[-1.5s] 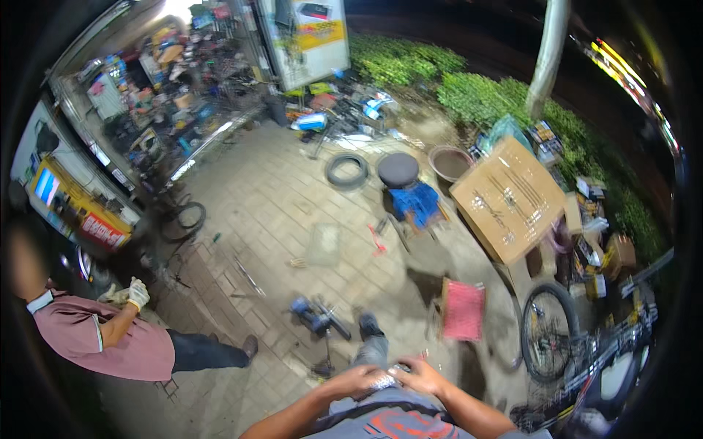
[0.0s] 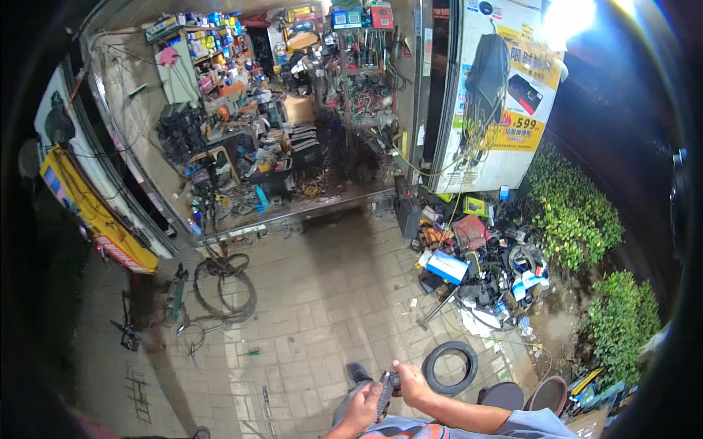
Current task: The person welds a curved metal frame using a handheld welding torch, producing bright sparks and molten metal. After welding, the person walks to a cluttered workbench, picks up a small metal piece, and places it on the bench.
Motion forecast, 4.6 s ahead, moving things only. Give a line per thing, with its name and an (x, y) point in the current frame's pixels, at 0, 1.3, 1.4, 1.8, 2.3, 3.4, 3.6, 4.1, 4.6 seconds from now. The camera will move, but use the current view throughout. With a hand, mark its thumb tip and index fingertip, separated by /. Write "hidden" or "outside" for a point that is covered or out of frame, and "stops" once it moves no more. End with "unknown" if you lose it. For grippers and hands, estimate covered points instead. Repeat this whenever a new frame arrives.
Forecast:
small metal piece: (387, 391) (357, 194) (356, 167) hidden hidden hidden hidden hidden hidden
black welding cable with red-banded torch: (228, 274) (228, 274) (228, 274) (228, 274) (228, 274) (228, 274) (228, 274) (235, 253) (241, 220)
left hand: (379, 382)/(385, 396) (301, 259)/(299, 265) (293, 262)/(291, 269) (286, 174)/(282, 176) (265, 187)/(262, 194) (284, 285)/(291, 285) (278, 268)/(285, 269) (246, 248)/(252, 250) (234, 233)/(228, 236)
right hand: (397, 360)/(390, 377) (348, 192)/(359, 200) (347, 171)/(357, 181) (292, 189)/(292, 201) (270, 190)/(260, 196) (255, 212)/(258, 211) (234, 226)/(238, 227) (227, 245)/(234, 247) (226, 205)/(228, 210)

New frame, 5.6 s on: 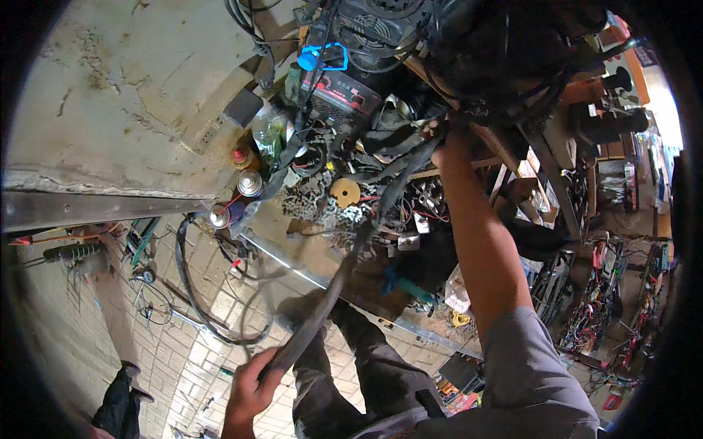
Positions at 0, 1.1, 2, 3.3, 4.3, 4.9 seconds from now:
black welding cable with red-banded torch: (365, 233) (377, 187) (362, 321) (359, 195) (330, 163) (382, 222)
left hand: (284, 370)/(279, 353) (349, 284)/(343, 281) (298, 312)/(304, 314) (280, 308)/(286, 318) (363, 222)/(358, 219) (340, 244)/(353, 249)
right hand: (450, 113)/(443, 114) (430, 80)/(423, 79) (356, 267)/(348, 285) (447, 110)/(431, 105) (401, 212)/(391, 215) (414, 207)/(413, 202)

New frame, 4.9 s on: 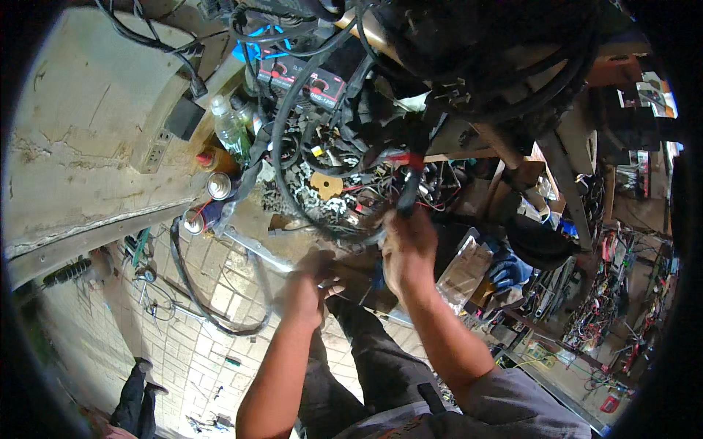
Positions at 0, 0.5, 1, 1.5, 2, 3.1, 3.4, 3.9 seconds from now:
black welding cable with red-banded torch: (351, 230) (344, 168) (330, 155) stops
thick black rubber-wrapped cable: (185, 280) (185, 280) (231, 235) (305, 343) (330, 230) (278, 205) (300, 256) (390, 241)
left hand: (312, 250)/(328, 254) (248, 264)/(241, 263) (239, 255)/(233, 251) (295, 348)/(291, 307) (289, 276)/(287, 275) (282, 245)/(293, 269) (269, 209)/(293, 221) (321, 268)/(319, 260)
right hand: (390, 212)/(390, 205) (403, 141)/(420, 124) (303, 314)/(308, 294) (335, 325)/(328, 343) (454, 117)/(431, 110) (365, 156)/(360, 160) (323, 309)/(313, 321) (449, 129)/(430, 125)

